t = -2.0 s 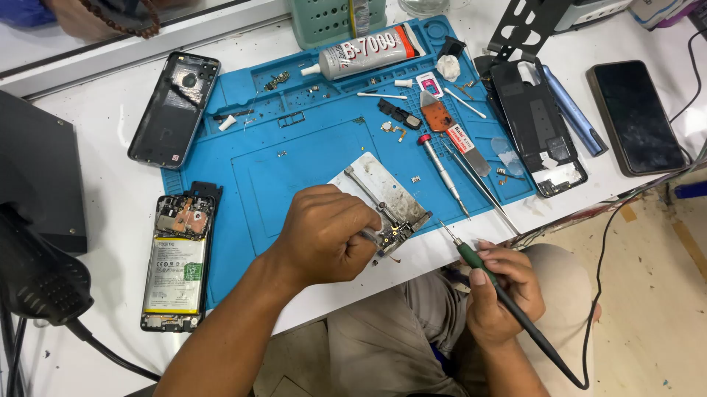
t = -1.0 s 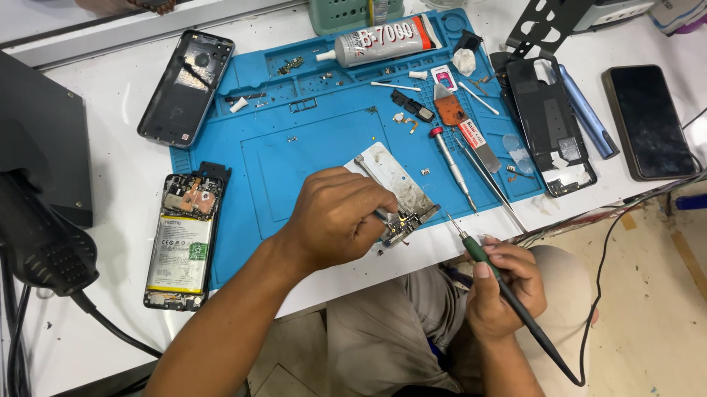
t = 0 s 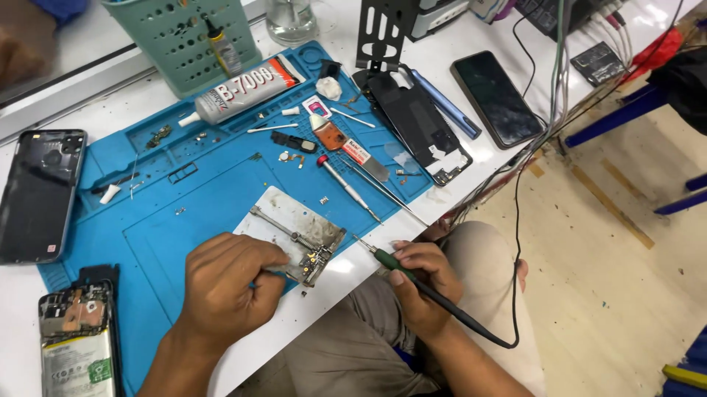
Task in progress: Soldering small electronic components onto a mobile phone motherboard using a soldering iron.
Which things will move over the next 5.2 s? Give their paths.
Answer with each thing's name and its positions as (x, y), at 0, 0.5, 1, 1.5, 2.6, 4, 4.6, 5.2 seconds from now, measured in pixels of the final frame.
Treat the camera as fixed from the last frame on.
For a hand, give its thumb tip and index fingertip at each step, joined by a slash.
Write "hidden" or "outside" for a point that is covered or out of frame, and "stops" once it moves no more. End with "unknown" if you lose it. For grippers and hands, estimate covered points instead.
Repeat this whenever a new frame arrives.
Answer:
left hand: (257, 262)/(280, 263) (285, 255)/(296, 239) (304, 253)/(307, 251) (307, 255)/(305, 248) (293, 259)/(294, 259) (294, 249)/(293, 244) stops
right hand: (397, 271)/(403, 264) (397, 270)/(403, 263) (399, 276)/(407, 270) (395, 281)/(402, 276) (391, 281)/(396, 277) (399, 273)/(407, 269) stops

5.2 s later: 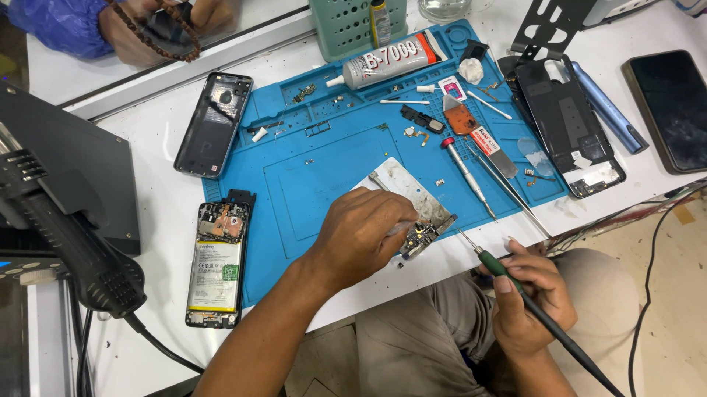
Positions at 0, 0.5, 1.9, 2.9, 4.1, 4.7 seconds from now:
green and black soldering iron: (527, 301) (528, 300) (535, 300) (535, 303) (512, 302) (507, 314)
small whitish solder wire spool: hidden hidden hidden (417, 234) (412, 259) (414, 262)
left hand: (404, 221)/(412, 218) (414, 220)/(418, 210) (411, 214)/(411, 214) (428, 243)/(430, 217) (435, 273)/(413, 240) (442, 278)/(415, 247)
right hand: (508, 277)/(515, 274) (507, 276)/(514, 273) (517, 277)/(522, 276) (503, 274)/(516, 274) (471, 270)/(491, 267) (470, 276)/(483, 279)

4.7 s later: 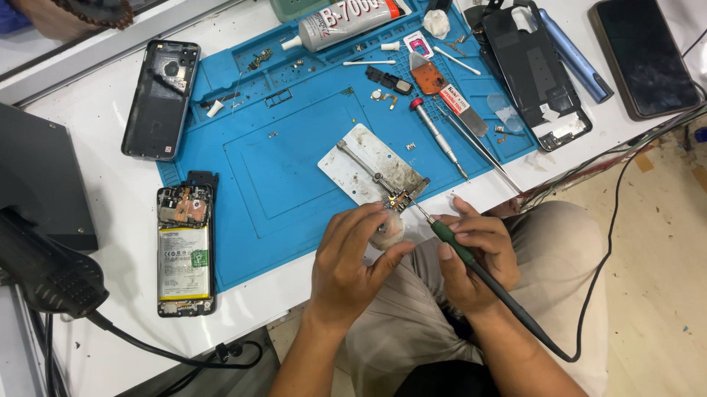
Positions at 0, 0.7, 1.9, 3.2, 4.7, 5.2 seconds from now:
green and black soldering iron: (479, 271) (474, 269) (470, 270) (463, 276) stops
right hand: (443, 238)/(456, 240) (437, 235)/(452, 236) (435, 236)/(449, 241) (427, 240)/(441, 241) (433, 246)/(448, 243) (429, 239)/(442, 242)

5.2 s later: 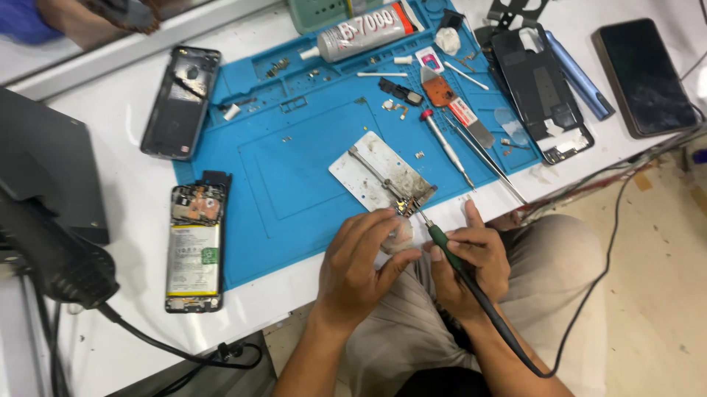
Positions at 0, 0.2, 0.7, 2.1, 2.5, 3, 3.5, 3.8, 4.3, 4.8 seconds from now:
green and black soldering iron: (467, 279) (469, 278) (467, 279) (470, 281) (471, 282) (476, 280) (479, 281) (481, 281) (481, 279) (481, 274)
right hand: (435, 244)/(447, 248) (439, 240)/(447, 245) (433, 242)/(449, 244) (437, 244)/(449, 249) (436, 246)/(449, 249) (444, 245)/(456, 251) (448, 247)/(460, 254) (451, 254)/(463, 250) (454, 255)/(465, 250) (456, 252)/(471, 247)

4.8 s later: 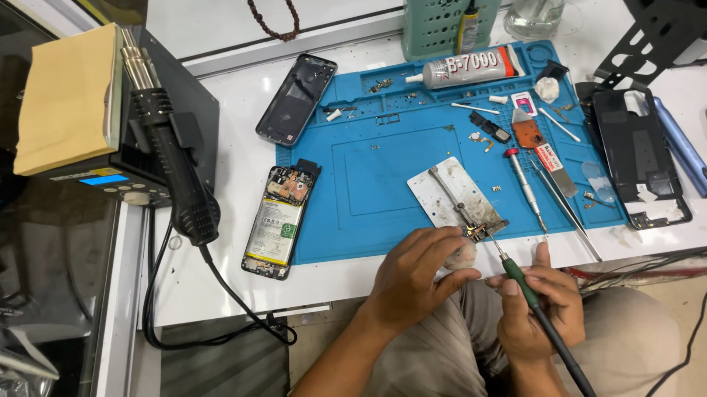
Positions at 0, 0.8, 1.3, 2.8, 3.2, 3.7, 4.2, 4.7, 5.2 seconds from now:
right hand: (517, 285)/(533, 285) (520, 276)/(532, 282) (509, 269)/(523, 275) (503, 274)/(514, 281) stops

